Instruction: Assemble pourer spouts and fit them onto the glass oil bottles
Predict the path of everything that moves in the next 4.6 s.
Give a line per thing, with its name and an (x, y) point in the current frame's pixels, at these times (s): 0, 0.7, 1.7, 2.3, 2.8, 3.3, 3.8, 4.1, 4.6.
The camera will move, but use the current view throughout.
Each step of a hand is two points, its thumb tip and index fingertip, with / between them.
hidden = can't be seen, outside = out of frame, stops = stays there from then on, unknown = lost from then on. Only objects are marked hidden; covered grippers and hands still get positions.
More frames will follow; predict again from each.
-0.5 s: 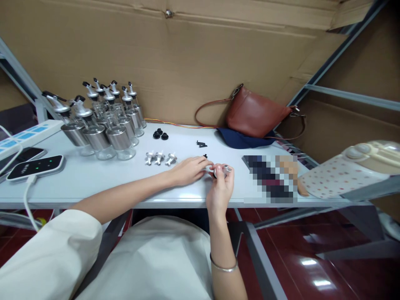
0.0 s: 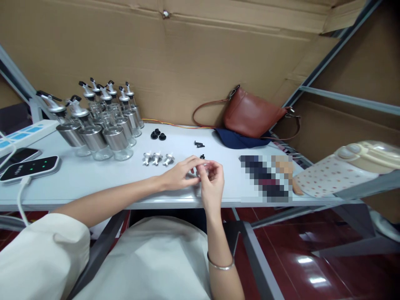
silver pourer spout: (196, 171) (191, 154) stops
small black spout cap: hidden hidden (202, 161) (202, 161) (203, 161) (204, 165) (204, 168) (204, 170) (204, 166)
left hand: (200, 178)/(210, 166) (197, 161)/(196, 146) (198, 162)/(193, 148) (199, 164)/(192, 150) (198, 163)/(192, 151) (198, 162)/(192, 150) stops
right hand: (200, 165)/(203, 163) (198, 169)/(196, 171) (207, 163)/(201, 161) (209, 162)/(204, 157) (213, 161)/(202, 158) (204, 156)/(204, 159) (207, 157)/(205, 157) (210, 157)/(204, 156) (196, 165)/(195, 167)

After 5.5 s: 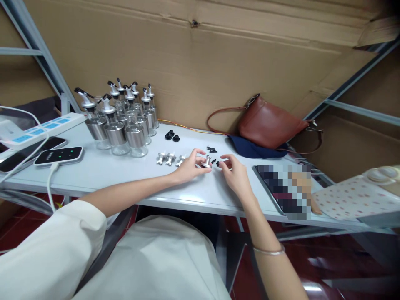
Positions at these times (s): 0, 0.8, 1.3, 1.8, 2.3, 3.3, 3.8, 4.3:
silver pourer spout: (207, 163) (217, 171) (212, 175) (214, 173) (215, 169) (212, 168) (213, 165) (196, 166)
black rubber stopper: hidden (212, 173) (208, 172) (209, 171) (211, 169) (205, 163) (173, 135) (176, 138)
left hand: (211, 170)/(207, 157) (212, 177)/(212, 171) (208, 169)/(203, 170) (211, 176)/(209, 170) (211, 170)/(207, 168) (204, 151)/(195, 160) (171, 136)/(177, 134) (174, 139)/(174, 139)
right hand: (219, 164)/(217, 160) (218, 164)/(218, 177) (214, 165)/(214, 179) (216, 165)/(217, 184) (218, 166)/(216, 180) (219, 168)/(215, 182) (216, 168)/(215, 168) (196, 171)/(198, 171)

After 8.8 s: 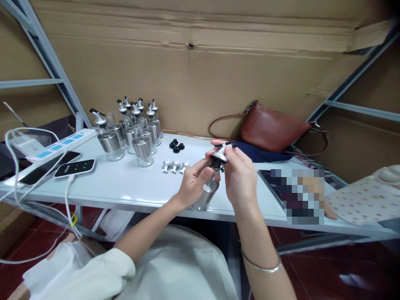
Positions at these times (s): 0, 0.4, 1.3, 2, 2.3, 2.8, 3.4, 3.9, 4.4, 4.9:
glass oil bottle with steel sleeve: (206, 188) (176, 178) (127, 148) stops
silver pourer spout: (219, 154) (236, 159) (215, 176) (209, 179) (206, 181) (209, 185) (206, 172) (207, 176) (207, 178) (208, 182)
black spout lever: (229, 143) (236, 150) (219, 170) (218, 178) (216, 178) (214, 185) (221, 160) (216, 158) hidden hidden
black rubber stopper: (216, 164) (236, 165) (212, 182) (202, 180) (200, 181) (202, 185) (199, 173) (200, 177) (199, 180) hidden
left hand: (211, 167)/(222, 162) (171, 146)/(184, 146) (124, 131)/(114, 122) (215, 190)/(203, 175) (210, 186)/(201, 177) (208, 187)/(206, 181) (208, 178)/(204, 169) (211, 185)/(206, 172) (210, 184)/(205, 179) (214, 187)/(209, 187)
right hand: (224, 144)/(212, 144) (241, 152)/(235, 151) (219, 170)/(218, 167) (216, 177)/(215, 176) (211, 178)/(215, 173) (218, 175)/(210, 185) (224, 157)/(224, 156) (225, 158)/(220, 157) (212, 173)/(213, 188) (215, 175)/(215, 190)

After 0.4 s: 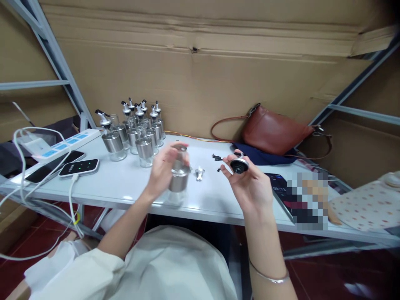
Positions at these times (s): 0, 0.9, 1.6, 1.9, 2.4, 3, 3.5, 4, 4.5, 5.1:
glass oil bottle with steel sleeve: (179, 179) (130, 149) stops
silver pourer spout: (239, 162) (217, 178) (211, 181) (208, 183) (210, 187) (208, 174) (209, 178) (209, 180) (210, 184) (209, 181)
black spout lever: (239, 152) (221, 172) (220, 180) (218, 180) (216, 188) (222, 162) (218, 160) hidden hidden hidden
black rubber stopper: (239, 167) (214, 184) (204, 182) (202, 183) (204, 187) (201, 175) (202, 179) (201, 182) hidden hidden
left hand: (175, 147)/(187, 147) (128, 132)/(119, 123) (217, 192)/(205, 177) (211, 188)/(203, 179) (210, 189)/(207, 183) (210, 180)/(206, 170) (213, 187)/(208, 174) (211, 186)/(207, 181) (216, 189)/(210, 189) (214, 186)/(211, 181)
right hand: (244, 155)/(238, 153) (221, 173)/(220, 169) (218, 179)/(217, 178) (213, 180)/(217, 176) (220, 177)/(212, 187) (226, 159)/(226, 158) (227, 161)/(222, 159) (214, 175)/(214, 190) (217, 178)/(217, 192) (230, 174)/(228, 174)

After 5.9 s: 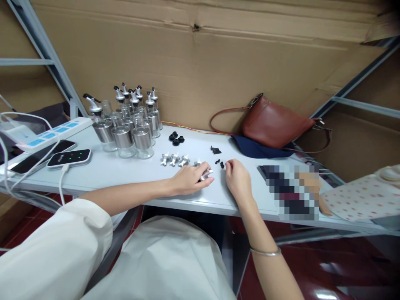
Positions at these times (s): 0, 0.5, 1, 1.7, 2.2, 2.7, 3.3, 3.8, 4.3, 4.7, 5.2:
silver pourer spout: (206, 173) (207, 178) (216, 176) (213, 176) (224, 166) (219, 162) (212, 168) (194, 170) hidden hidden hidden
black rubber stopper: hidden (200, 179) (211, 176) (209, 173) (187, 131) (184, 144) (183, 145) hidden hidden hidden hidden
left hand: (212, 179)/(209, 173) (215, 187)/(206, 173) (214, 182)/(209, 172) (208, 169)/(201, 176) (188, 134)/(187, 134) (180, 143)/(182, 145) (178, 141)/(186, 141) (185, 155)/(188, 152) (188, 158)/(191, 155) (187, 157)/(190, 149) unknown
right hand: (227, 164)/(223, 166) (206, 177)/(210, 184) (218, 168)/(227, 187) (216, 180)/(212, 187) (228, 172)/(222, 172) (221, 168)/(216, 168) (214, 170)/(212, 169) (195, 174)/(196, 173) (182, 173)/(187, 156) (177, 174)/(188, 152) (185, 169)/(197, 148)

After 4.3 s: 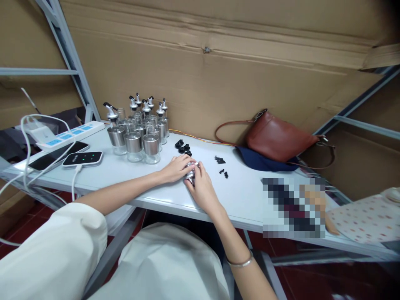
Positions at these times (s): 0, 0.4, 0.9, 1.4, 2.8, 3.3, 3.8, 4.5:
glass oil bottle with steel sleeve: (117, 137) (117, 137) (117, 137) (114, 148) (218, 197) (218, 197) (218, 191) (123, 146)
silver pourer spout with black lever: (111, 113) (111, 113) (111, 113) (103, 122) (228, 168) (229, 165) (237, 156) (218, 174)
right hand: (187, 180)/(193, 164) (182, 181)/(194, 160) (192, 176)/(204, 157) (232, 185)/(248, 177) (231, 177)/(224, 161) (234, 171)/(223, 160) (256, 153)/(228, 154) (224, 173)/(212, 173)

